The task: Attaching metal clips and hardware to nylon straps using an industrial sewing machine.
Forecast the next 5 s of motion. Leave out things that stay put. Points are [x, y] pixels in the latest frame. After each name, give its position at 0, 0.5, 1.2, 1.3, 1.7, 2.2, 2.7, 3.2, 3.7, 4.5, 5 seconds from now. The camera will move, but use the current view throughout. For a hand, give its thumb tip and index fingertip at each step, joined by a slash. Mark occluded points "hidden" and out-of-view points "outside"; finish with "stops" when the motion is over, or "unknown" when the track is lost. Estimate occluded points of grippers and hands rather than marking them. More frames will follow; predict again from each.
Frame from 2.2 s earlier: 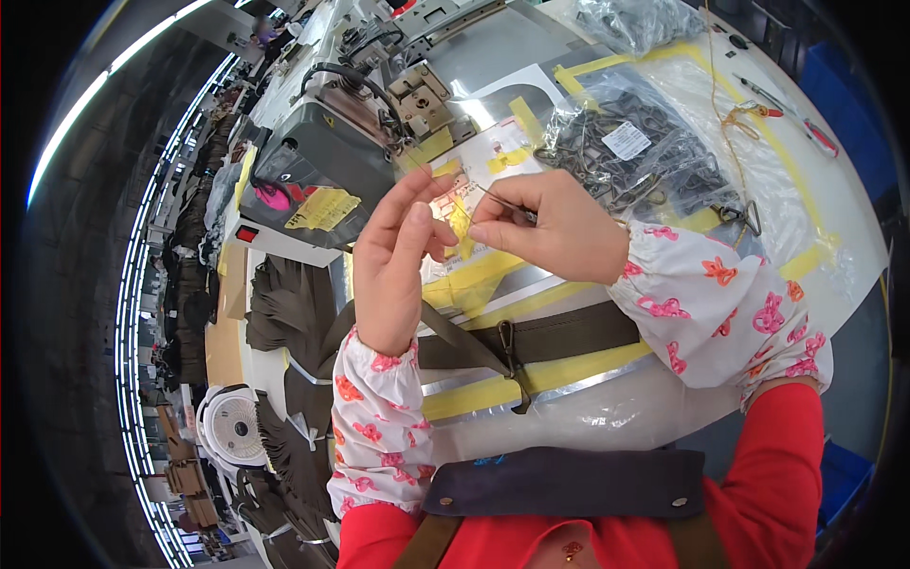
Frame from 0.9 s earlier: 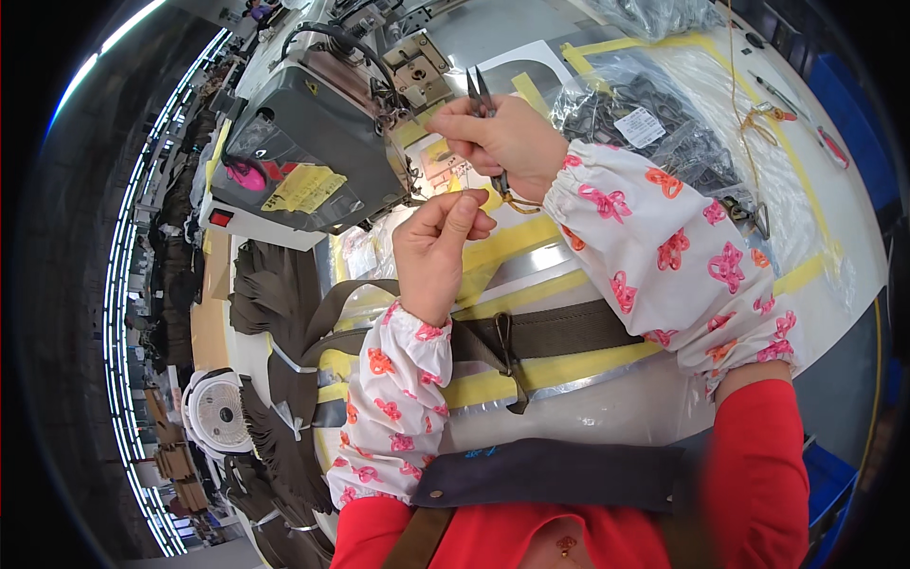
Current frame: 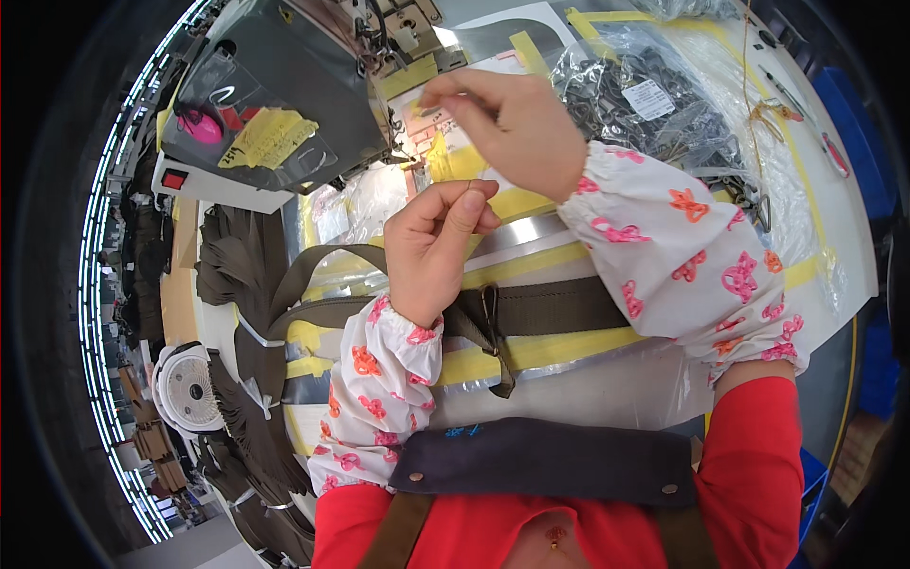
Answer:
metal thread snips: [496, 78] [536, 82] [464, 92] [471, 114] [547, 194] [565, 193] [557, 197] stops
thin dark sewing thread: [469, 179] [476, 218] hidden hidden hidden hidden hidden hidden hidden hidden hidden
olive nylon strap with snap hook: hidden hidden hidden hidden [275, 200] [337, 147] [328, 154] [334, 150] [339, 147] [349, 140] [351, 151]
left hand: [473, 197]/[488, 191] [439, 241]/[449, 236] [376, 309]/[381, 296] [419, 356]/[424, 342] [344, 285]/[343, 275] [338, 158]/[339, 143] [318, 168]/[330, 155] [318, 169]/[330, 155] [317, 171]/[329, 158] [318, 171]/[329, 158] [312, 169]/[316, 141]
right hand: [443, 109]/[431, 101] [475, 98]/[477, 98] [411, 103]/[415, 108] [418, 128]/[417, 134] [509, 201]/[509, 202] [550, 210]/[548, 217] [547, 214]/[543, 222] unknown

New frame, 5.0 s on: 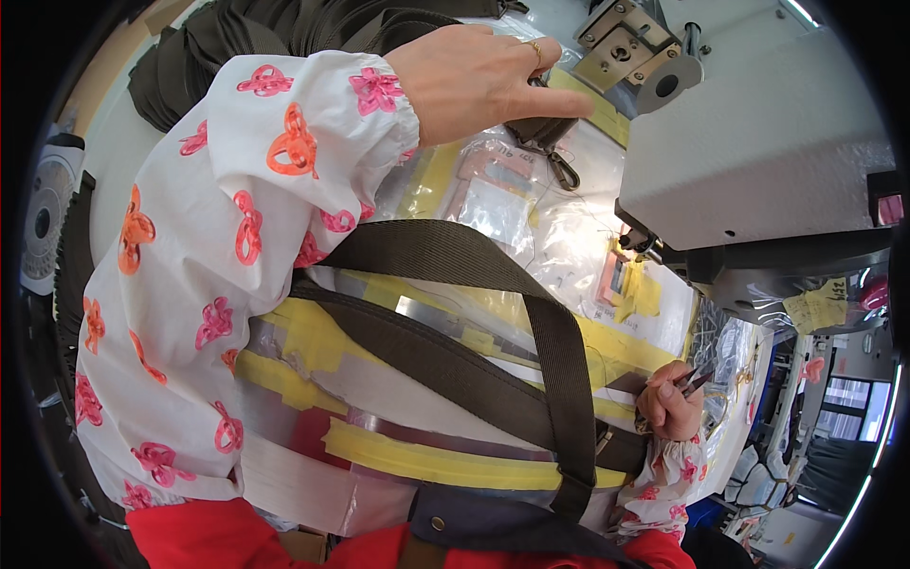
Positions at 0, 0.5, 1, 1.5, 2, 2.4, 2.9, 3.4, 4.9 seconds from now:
metal thread snips: [687, 383] [675, 386] [663, 389] [664, 390] [610, 374] [556, 398] [642, 326] [571, 284] [627, 196]
thin dark sewing thread: hidden hidden hidden hidden [610, 378] [623, 379] [653, 354] [624, 327] [615, 325]
olive nylon strap with metal buckle: hidden [471, 132] [486, 152] [483, 153] hidden hidden hidden hidden hidden
left hand: [503, 99]/[566, 98] [469, 109]/[481, 117] [477, 127]/[500, 140] [470, 127]/[499, 136] [421, 74]/[439, 66] [582, 369]/[624, 360] [619, 347]/[617, 335] [616, 334]/[607, 324] [633, 239]/[623, 239]
right hand: [665, 384]/[650, 382] [658, 387]/[642, 386] [654, 387]/[638, 387] [654, 388]/[636, 389] [638, 380]/[619, 374] [615, 422]/[614, 408] [681, 381]/[675, 371] [643, 354]/[653, 344] [662, 249]/[646, 242]

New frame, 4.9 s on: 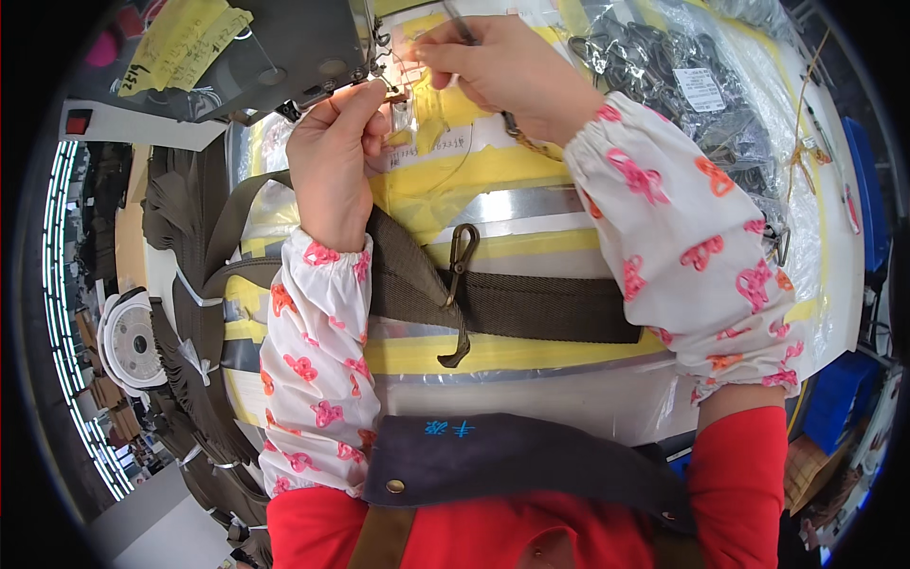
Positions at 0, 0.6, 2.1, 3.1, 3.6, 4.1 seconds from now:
metal thread snips: [466, 34] [466, 52] [804, 120] [523, 57] [531, 55] [516, 57]
left hand: [374, 85]/[378, 91] [389, 101]/[388, 94] [382, 129]/[379, 134] [403, 113]/[404, 116] unknown
right hand: [415, 62]/[426, 65] [421, 82]/[431, 83] unknown

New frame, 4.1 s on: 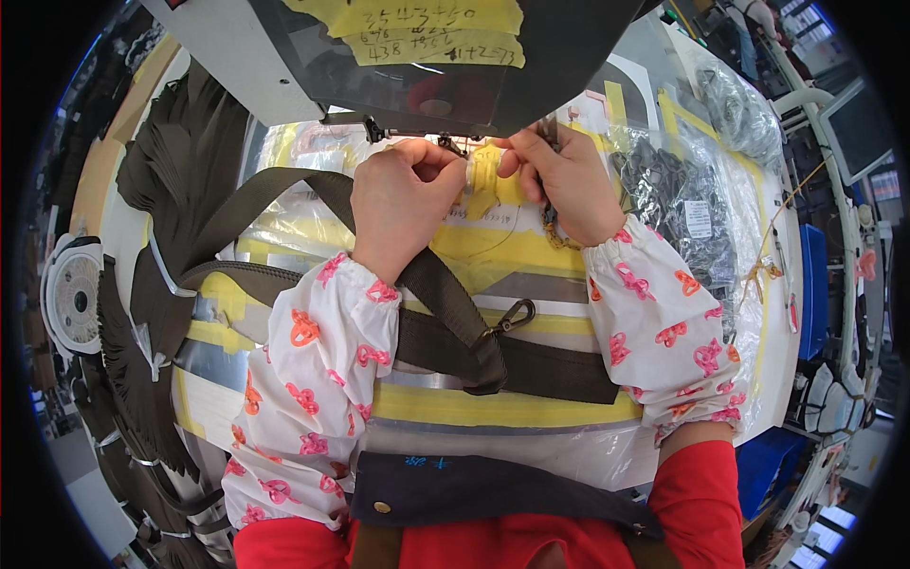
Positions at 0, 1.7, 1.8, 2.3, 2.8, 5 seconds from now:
metal thread snips: [547, 142] [512, 148] [510, 148] [513, 145] [503, 143] [523, 146]
left hand: [455, 166]/[450, 169] [450, 170]/[446, 174] [448, 170]/[444, 173] [448, 167]/[443, 171] [451, 166]/[442, 171] [438, 164]/[431, 169]
right hand: [514, 124]/[502, 145] [480, 152]/[485, 164] [480, 151]/[486, 164] [481, 148]/[488, 162] [473, 148]/[478, 161] [501, 160]/[501, 172]

